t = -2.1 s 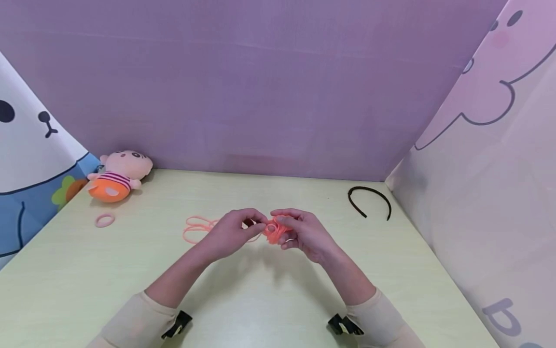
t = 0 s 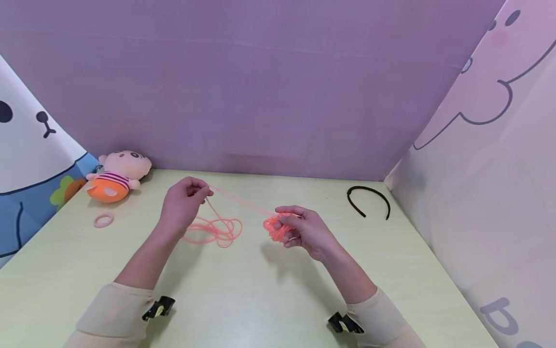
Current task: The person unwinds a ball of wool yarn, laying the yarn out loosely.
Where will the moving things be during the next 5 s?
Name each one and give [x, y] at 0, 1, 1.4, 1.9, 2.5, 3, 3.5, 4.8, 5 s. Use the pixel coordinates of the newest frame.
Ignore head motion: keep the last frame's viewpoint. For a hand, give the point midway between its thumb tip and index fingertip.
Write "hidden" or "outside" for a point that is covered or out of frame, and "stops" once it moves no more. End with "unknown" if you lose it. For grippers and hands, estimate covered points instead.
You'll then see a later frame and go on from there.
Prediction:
left hand: [205, 188] [190, 183] [229, 205] [256, 234] [237, 221] [231, 207] [218, 194] [209, 191] [232, 209]

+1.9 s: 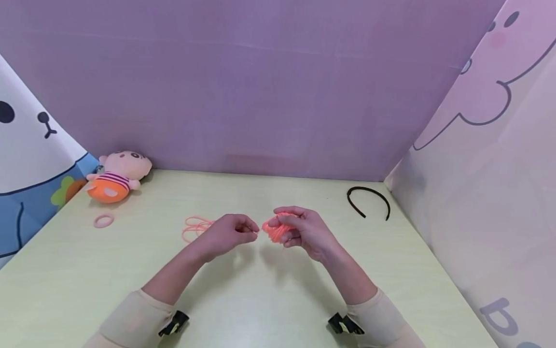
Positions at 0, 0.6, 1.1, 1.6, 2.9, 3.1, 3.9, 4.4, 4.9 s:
left hand: [255, 234] [237, 221] [231, 207] [218, 195] [209, 191] [232, 209] [262, 249] [251, 248] [239, 215]

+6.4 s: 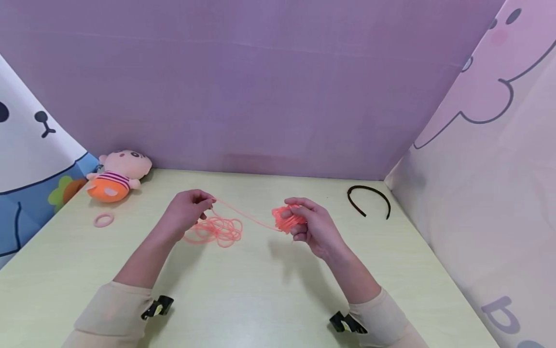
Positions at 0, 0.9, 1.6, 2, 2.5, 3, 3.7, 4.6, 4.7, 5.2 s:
ball of coral pink yarn: [288, 218] [284, 221] [281, 226] [279, 227] [282, 226] [286, 221] [285, 221] [281, 224] stops
left hand: [212, 203] [266, 243] [251, 228] [241, 215] [233, 205] [220, 195] [224, 203] [256, 235] [253, 230] [237, 210]
right hand: [287, 206] [281, 204] [276, 209] [274, 211] [277, 210] [281, 208] [281, 206] [277, 208] stops

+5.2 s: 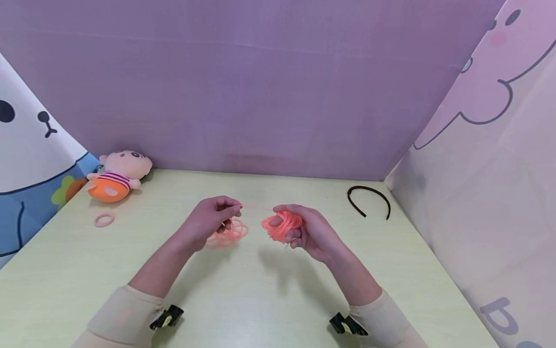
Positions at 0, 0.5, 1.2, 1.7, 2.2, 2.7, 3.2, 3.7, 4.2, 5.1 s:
left hand: [238, 210] [229, 200] [206, 185] [229, 201] [262, 235] [252, 228] [240, 207] [224, 192] [209, 186] [174, 174]

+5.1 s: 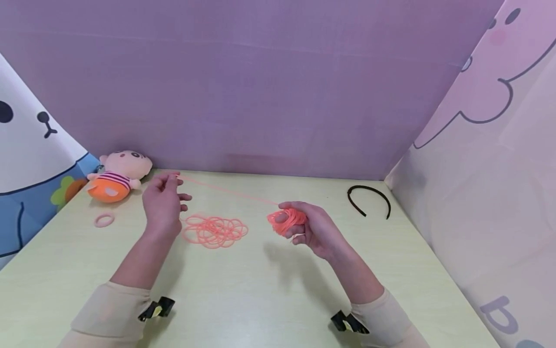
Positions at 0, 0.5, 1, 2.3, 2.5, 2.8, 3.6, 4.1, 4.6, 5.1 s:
ball of coral pink yarn: [287, 221] [283, 223] [276, 233] [283, 223] [286, 220] [289, 218] [290, 219] [291, 217] [293, 215] [288, 219]
left hand: [174, 174] [215, 189] [261, 220] [248, 210] [241, 206] [229, 198] [191, 180] [171, 176] [169, 177] [216, 194]
right hand: [283, 207] [279, 209] [270, 217] [279, 207] [283, 205] [286, 203] [287, 203] [289, 202] [291, 201] [285, 204]

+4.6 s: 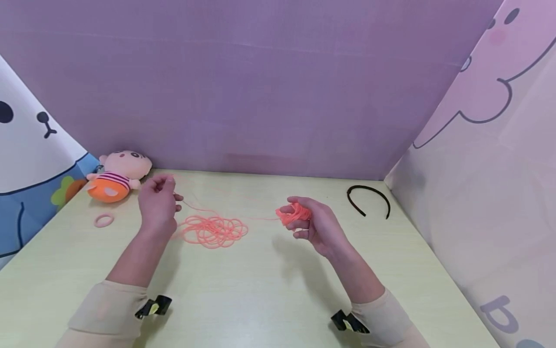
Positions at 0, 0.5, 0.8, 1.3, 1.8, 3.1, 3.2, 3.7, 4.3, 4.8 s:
ball of coral pink yarn: [293, 215] [288, 218] [285, 221] [282, 223] [281, 223] [288, 219] [288, 219] [288, 219] [287, 218] [282, 219]
left hand: [169, 177] [216, 194] [252, 221] [259, 235] [244, 214] [208, 190] [204, 189] [180, 181] [164, 176] [179, 178]
right hand: [290, 201] [285, 204] [281, 206] [279, 208] [279, 209] [284, 204] [284, 204] [285, 204] [286, 202] [282, 207]

